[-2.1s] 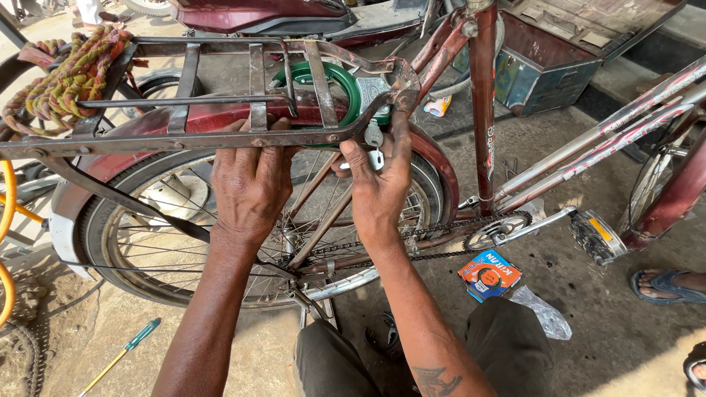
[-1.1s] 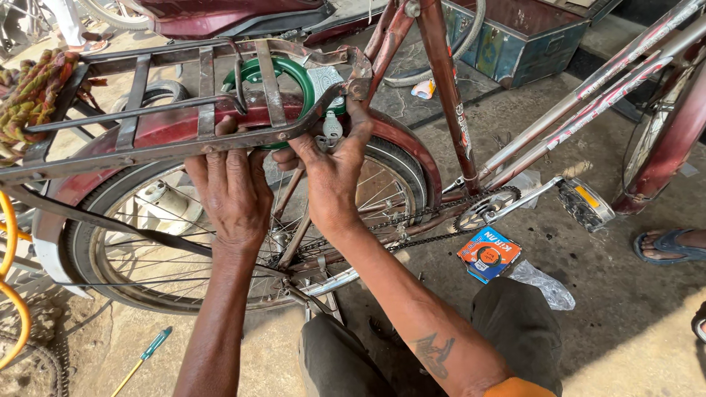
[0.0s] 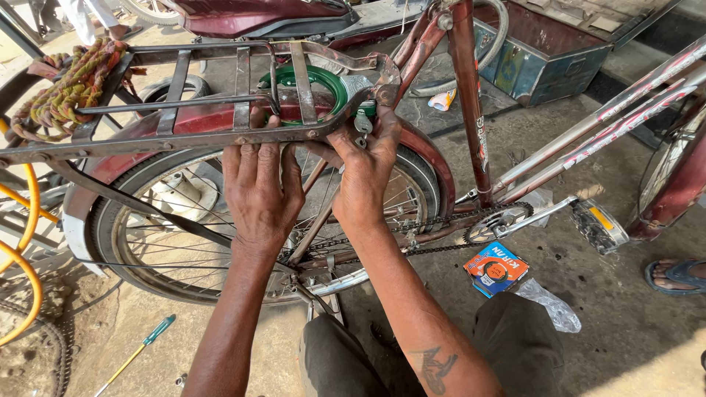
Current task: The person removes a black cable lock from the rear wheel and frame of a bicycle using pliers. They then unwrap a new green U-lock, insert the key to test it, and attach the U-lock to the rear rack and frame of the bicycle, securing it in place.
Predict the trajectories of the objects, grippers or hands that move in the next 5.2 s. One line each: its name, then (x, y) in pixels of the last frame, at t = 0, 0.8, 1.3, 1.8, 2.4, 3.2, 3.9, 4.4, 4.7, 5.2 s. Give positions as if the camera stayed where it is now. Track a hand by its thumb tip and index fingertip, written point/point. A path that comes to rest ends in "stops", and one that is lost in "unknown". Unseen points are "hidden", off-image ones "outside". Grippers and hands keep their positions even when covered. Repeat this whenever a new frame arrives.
green ring lock with keys: (317, 97) (319, 100) (314, 104) (318, 103) (318, 102) (326, 101) (333, 99) (331, 99) (330, 101) (335, 97)
left hand: (286, 148)/(271, 118) (282, 74)/(285, 52) (289, 78)/(278, 64) (291, 80)/(281, 71) (309, 29)/(308, 26) (325, 68)/(328, 71) (324, 78)/(324, 79) (333, 74)/(348, 77) unknown
right hand: (334, 121)/(368, 98) (321, 125)/(382, 96) (309, 139)/(382, 99) (349, 129)/(374, 107) (316, 138)/(381, 109) (294, 125)/(299, 113) (298, 119)/(304, 117) (290, 122)/(285, 124) (307, 142)/(309, 144) (296, 37)/(292, 32)

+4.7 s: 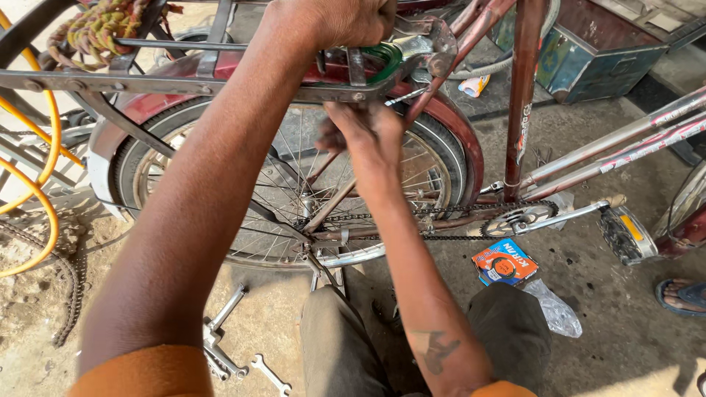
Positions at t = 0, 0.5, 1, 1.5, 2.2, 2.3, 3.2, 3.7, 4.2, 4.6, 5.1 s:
green ring lock with keys: (373, 66) (379, 63) (376, 67) (383, 70) (361, 61) (363, 67) (386, 67) (384, 73) (369, 68) (381, 68) (394, 75)
right hand: (343, 108)/(343, 110) outside (366, 39)/(369, 7) (352, 37)/outside (410, 22)/outside (432, 55)/outside (394, 31)/(384, 3) (407, 38)/(401, 17) (394, 60)/(390, 38) (407, 43)/(403, 30) (421, 34)/(410, 28)

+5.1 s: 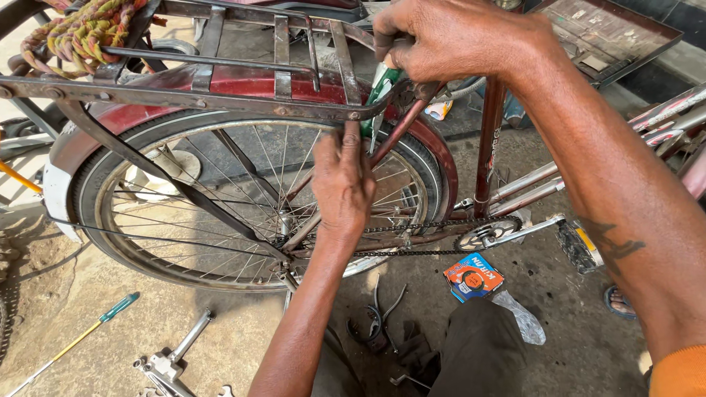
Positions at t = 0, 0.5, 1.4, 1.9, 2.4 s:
green ring lock with keys: (378, 97) (384, 89) (365, 104) (376, 98) (367, 88)
left hand: (360, 141)/(351, 109) (369, 136)/(370, 90) (352, 141)/(345, 104) (381, 44)/(377, 27) (383, 85)/(397, 56)
right hand: (404, 61)/(393, 55) (401, 67)/(389, 57) (365, 79)/(369, 79) (397, 117)/(405, 110) (322, 132)/(359, 114)

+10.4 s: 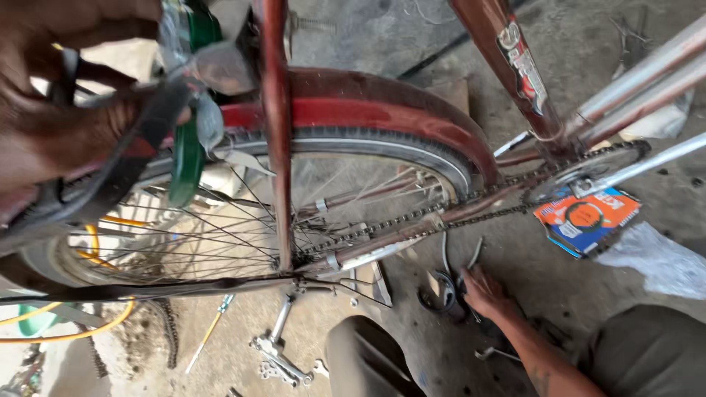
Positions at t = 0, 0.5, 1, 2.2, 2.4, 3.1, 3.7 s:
green ring lock with keys: (192, 94) (176, 106) (186, 110) (206, 105) (201, 103) (204, 105) (202, 152)
steel pliers: (460, 273) (465, 272) (480, 280) (411, 271) (363, 181) (337, 173) (310, 161)
left hand: (207, 84)/outside (153, 132)/(155, 31) (161, 124)/(156, 39) (195, 96)/(187, 12) (156, 52)/(183, 0) (169, 46)/outside (273, 96)/(255, 43)
right hand: (455, 287)/(450, 252) (462, 270)/(459, 256) (484, 275)/(483, 269) (434, 328)/(420, 238) (378, 275)/(369, 171) (345, 264)/(349, 171) (339, 254)/(345, 149)

